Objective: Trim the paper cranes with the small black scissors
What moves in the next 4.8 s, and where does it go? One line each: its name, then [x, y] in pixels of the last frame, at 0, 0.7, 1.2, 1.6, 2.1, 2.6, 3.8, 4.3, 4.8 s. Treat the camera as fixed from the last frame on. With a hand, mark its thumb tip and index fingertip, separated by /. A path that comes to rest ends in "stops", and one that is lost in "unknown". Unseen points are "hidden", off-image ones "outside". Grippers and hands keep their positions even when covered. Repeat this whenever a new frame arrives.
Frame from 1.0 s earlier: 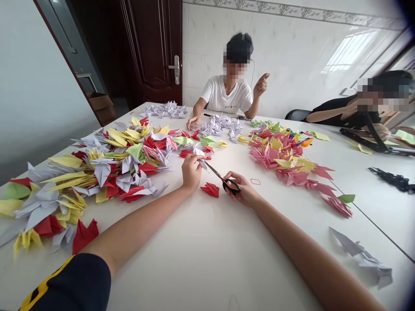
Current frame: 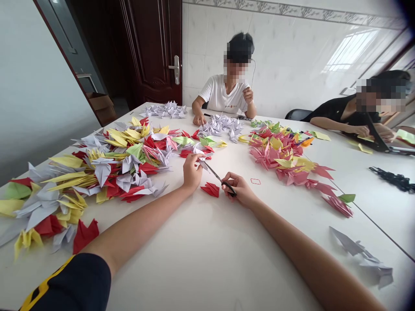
small black scissors: [222, 181] [220, 182] [224, 177] [228, 176] [219, 181] [220, 181] [241, 167] stops
red paper crane: [211, 190] [211, 190] [211, 190] [211, 190] [211, 190] [211, 190] [217, 191] [221, 192] [221, 187]
left hand: [198, 165]/[206, 157] [197, 166]/[205, 153] [204, 163]/[205, 152] [200, 155]/[201, 156] [198, 154]/[197, 158] [198, 153]/[198, 159] [222, 178]/[216, 183] [214, 184]/[222, 182] [223, 187]/[224, 187]
right hand: [220, 185]/[225, 184] [217, 188]/[222, 185] [221, 183]/[224, 180] [222, 181]/[227, 177] [216, 189]/[221, 184] [216, 187]/[220, 184] [237, 169]/[241, 166] stops

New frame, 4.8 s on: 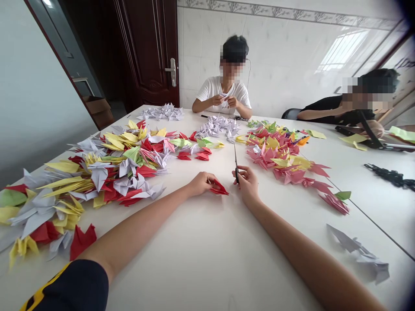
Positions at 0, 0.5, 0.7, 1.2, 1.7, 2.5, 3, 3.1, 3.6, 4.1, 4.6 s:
small black scissors: [237, 168] [235, 169] [232, 170] [231, 171] [230, 171] [230, 171] [229, 171] [230, 171] [229, 171] [220, 180] [220, 180]
red paper crane: [219, 188] [210, 172] [207, 170] [208, 167] [208, 168] [206, 167] [203, 165] stops
left hand: [221, 188]/[222, 188] [214, 167]/[206, 165] [211, 166]/[208, 165] [215, 168]/[215, 164] [216, 170]/[213, 163] [209, 161]/[210, 167] [210, 169]/[206, 158] [211, 170]/[207, 158] [209, 165]/[206, 164] [209, 165]/[203, 166] [207, 165]/[201, 166]
right hand: [234, 171]/[236, 169] [231, 172]/[234, 169] [230, 174]/[232, 170] [228, 174]/[230, 171] [228, 174]/[230, 171] [228, 176]/[229, 171] [228, 175]/[229, 171] [228, 175]/[229, 171] [228, 176]/[229, 171] [220, 184]/[219, 180] [221, 185]/[219, 180]

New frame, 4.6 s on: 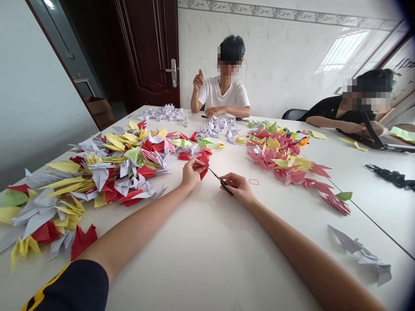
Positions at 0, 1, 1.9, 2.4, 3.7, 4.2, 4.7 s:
left hand: [207, 166]/[201, 166] [205, 167]/[202, 165] [205, 164]/[201, 165] [195, 157]/[193, 160] [195, 156]/[194, 160] [198, 157]/[198, 160] unknown

